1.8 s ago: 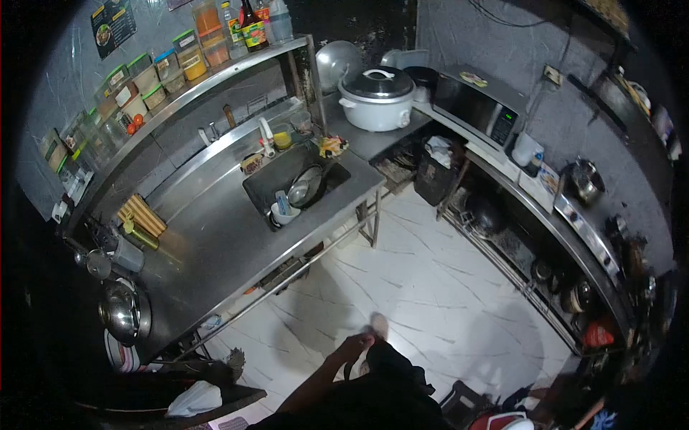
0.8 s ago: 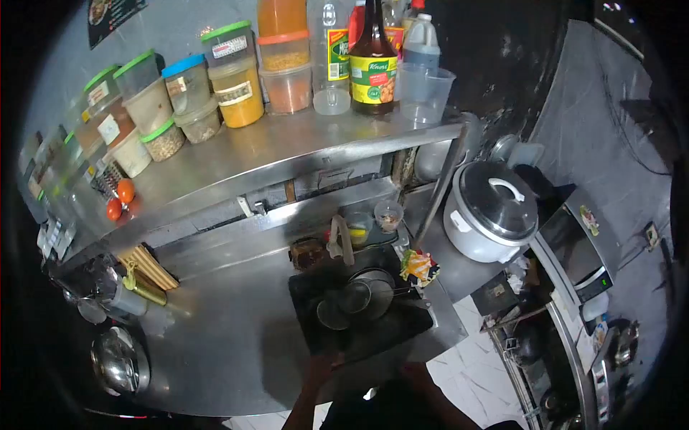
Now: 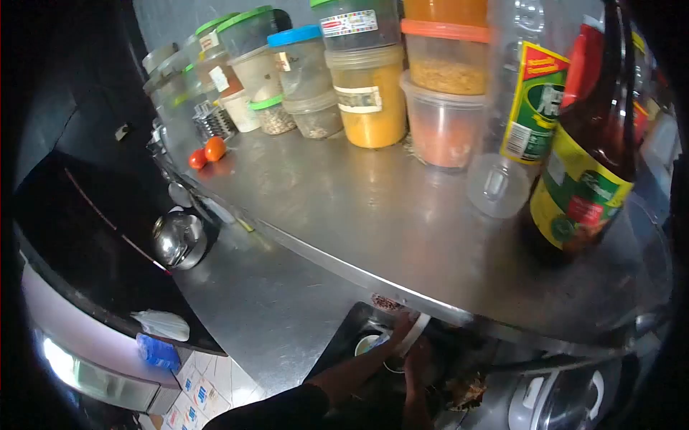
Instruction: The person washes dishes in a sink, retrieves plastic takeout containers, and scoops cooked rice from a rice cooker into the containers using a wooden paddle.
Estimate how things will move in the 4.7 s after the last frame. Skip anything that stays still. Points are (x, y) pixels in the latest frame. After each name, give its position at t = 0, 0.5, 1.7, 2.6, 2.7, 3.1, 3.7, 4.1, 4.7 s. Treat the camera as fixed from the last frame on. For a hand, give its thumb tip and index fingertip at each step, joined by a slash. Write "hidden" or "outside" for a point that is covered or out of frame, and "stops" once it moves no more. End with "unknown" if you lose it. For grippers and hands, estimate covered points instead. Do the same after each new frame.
yellow-green sponge: hidden hidden (431, 388) outside outside outside (329, 424) (323, 420) (377, 392)
metal mesh strainer: (402, 358) (402, 358) (402, 358) (405, 354) (404, 361) (366, 374) (334, 400) (321, 390) (341, 389)
left hand: (418, 323)/(415, 322) (408, 337)/(418, 341) (400, 322)/(409, 322) (416, 384)/(416, 378) (404, 389)/(404, 384) (330, 408)/(332, 404) outside (271, 416)/(300, 403) (298, 389)/(313, 405)
right hand: (413, 346)/(416, 340) (391, 363)/(389, 360) (428, 399)/(441, 389) outside outside outside (335, 428)/(324, 410) (320, 422)/(314, 411) (374, 393)/(371, 378)

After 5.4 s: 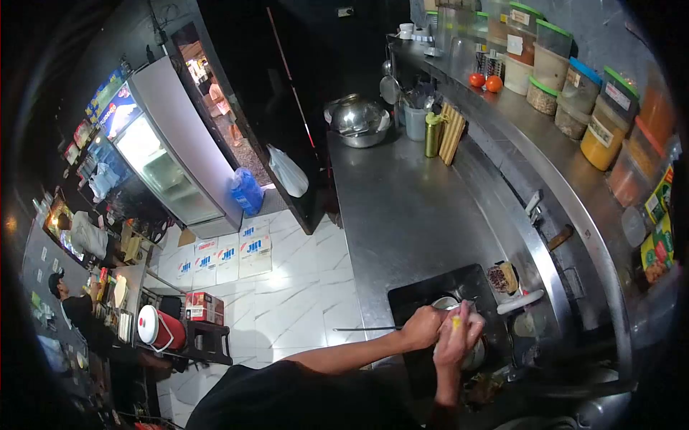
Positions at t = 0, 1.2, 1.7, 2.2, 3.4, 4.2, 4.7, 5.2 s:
yellow-green sponge: (456, 321) (483, 345) (434, 363) (438, 356) (428, 364) (473, 358) hidden hidden
metal mesh strainer: (444, 320) (436, 307) (412, 234) (419, 219) stops
steel frying pan: (472, 352) (472, 352) (472, 352) (472, 352) (445, 327) (453, 327) stops
left hand: (457, 318)/(447, 322) (402, 317)/(411, 316) (389, 243)/(394, 240) (409, 280)/(418, 275) (433, 349)/(435, 356) (410, 357)/(404, 360) (406, 339)/(402, 339) (478, 312)/(477, 299)
right hand: (454, 322)/(464, 306) (471, 345)/(486, 340) (428, 366)/(442, 367) (433, 365)/(444, 360) (417, 360)/(438, 369) (526, 326)/(518, 319) (514, 301)/(515, 307) (483, 311)/(470, 299)

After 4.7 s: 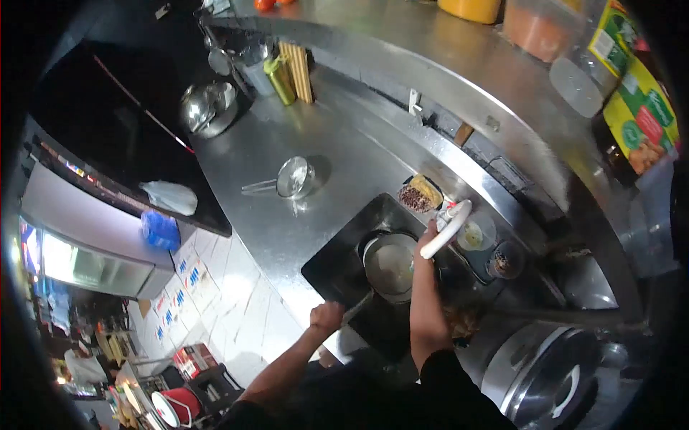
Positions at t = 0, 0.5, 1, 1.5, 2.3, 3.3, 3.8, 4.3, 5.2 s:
left hand: (340, 314)/(338, 315) (404, 250)/(396, 236) (418, 254)/(417, 242) (399, 239)/(398, 236) (392, 266)/(387, 268) (387, 249)/(393, 265) (387, 257)/(403, 259) (384, 276)/(374, 264) (214, 351)/(213, 350)
right hand: (443, 219)/(447, 224) (409, 247)/(389, 239) (415, 233)/(400, 225) (401, 237)/(390, 233) (393, 260)/(389, 254) (438, 219)/(441, 213) (372, 280)/(366, 269) (336, 292)/(336, 281) (274, 359)/(279, 351)

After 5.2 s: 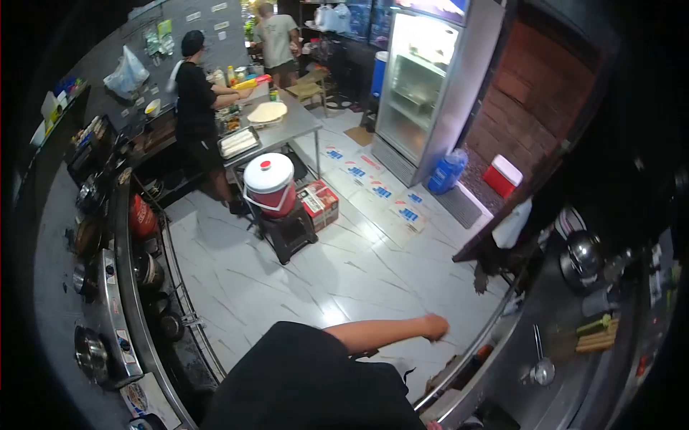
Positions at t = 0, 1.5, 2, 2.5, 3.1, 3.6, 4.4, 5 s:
clear plastic takeout container: hidden outside outside outside outside hidden hidden (84, 360)
left hand: (434, 342)/(432, 339) outside (254, 418)/(260, 416) (253, 421)/(260, 422) (251, 429)/outside outside (112, 421)/(111, 419) (92, 376)/(92, 378)
right hand: (437, 406)/(439, 405) (143, 400)/(144, 403) outside outside outside unknown

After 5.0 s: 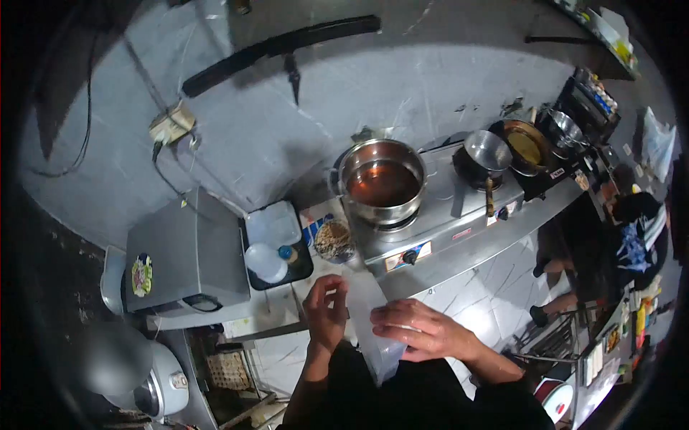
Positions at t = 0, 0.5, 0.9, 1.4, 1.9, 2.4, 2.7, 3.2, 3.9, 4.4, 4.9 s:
clear plastic takeout container: (376, 328) (412, 328) (302, 356) (192, 369) (215, 373) (318, 384) (300, 390) (250, 363) (259, 371) (171, 396) outside
clear plastic takeout container: hidden hidden hidden hidden hidden hidden (293, 315) (172, 241) (163, 253) (173, 235) (173, 235)
left hand: (345, 285)/(340, 281) (370, 287)/(368, 283) (269, 322)/(269, 310) (181, 349)/(174, 336) (192, 346)/(185, 329) (307, 325)/(318, 305) (236, 308)/(252, 296) (122, 253)/(124, 245) (126, 276)/(125, 280) (163, 381)/(178, 382) outside
right hand: (397, 346)/(376, 330) (436, 357)/(430, 331) (338, 380)/(335, 361) (223, 379)/(203, 373) (243, 386)/(220, 377) (335, 412)/(336, 403) (325, 401)/(358, 407) (272, 372)/(296, 361) (284, 371)/(304, 357) (185, 391)/(173, 359) (143, 390)/(137, 387)

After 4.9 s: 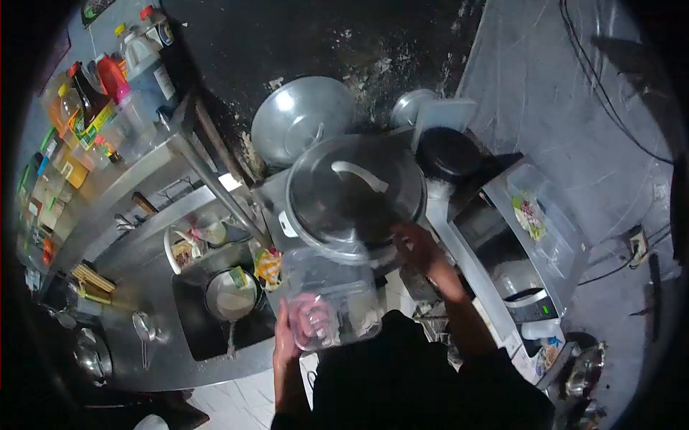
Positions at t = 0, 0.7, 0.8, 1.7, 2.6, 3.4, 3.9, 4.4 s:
clear plastic takeout container: (331, 298) (271, 289) (269, 267) (305, 219) (350, 220) (278, 260) (283, 238) (279, 231)
steel rice cooker lid with white handle: (355, 193) (398, 138) (420, 119) (453, 144) (442, 133) stops
wooden rice paddle: hidden hidden (363, 191) (363, 191) hidden (351, 189) (315, 191) (313, 202)
left hand: (278, 299)/(311, 298) (237, 313)/(267, 278) (238, 310)/(269, 276) (275, 252)/(304, 235) (272, 281)/(328, 237) (278, 304)/(271, 266) (308, 253)/(281, 254) (314, 237)/(281, 247)
right hand: (396, 243)/(395, 231) (410, 118)/(408, 118) (434, 105)/(438, 105) (470, 151)/(468, 145) (355, 192)/(343, 195) (361, 198)/(361, 193) (330, 192)/(333, 192) (320, 200)/(319, 199)

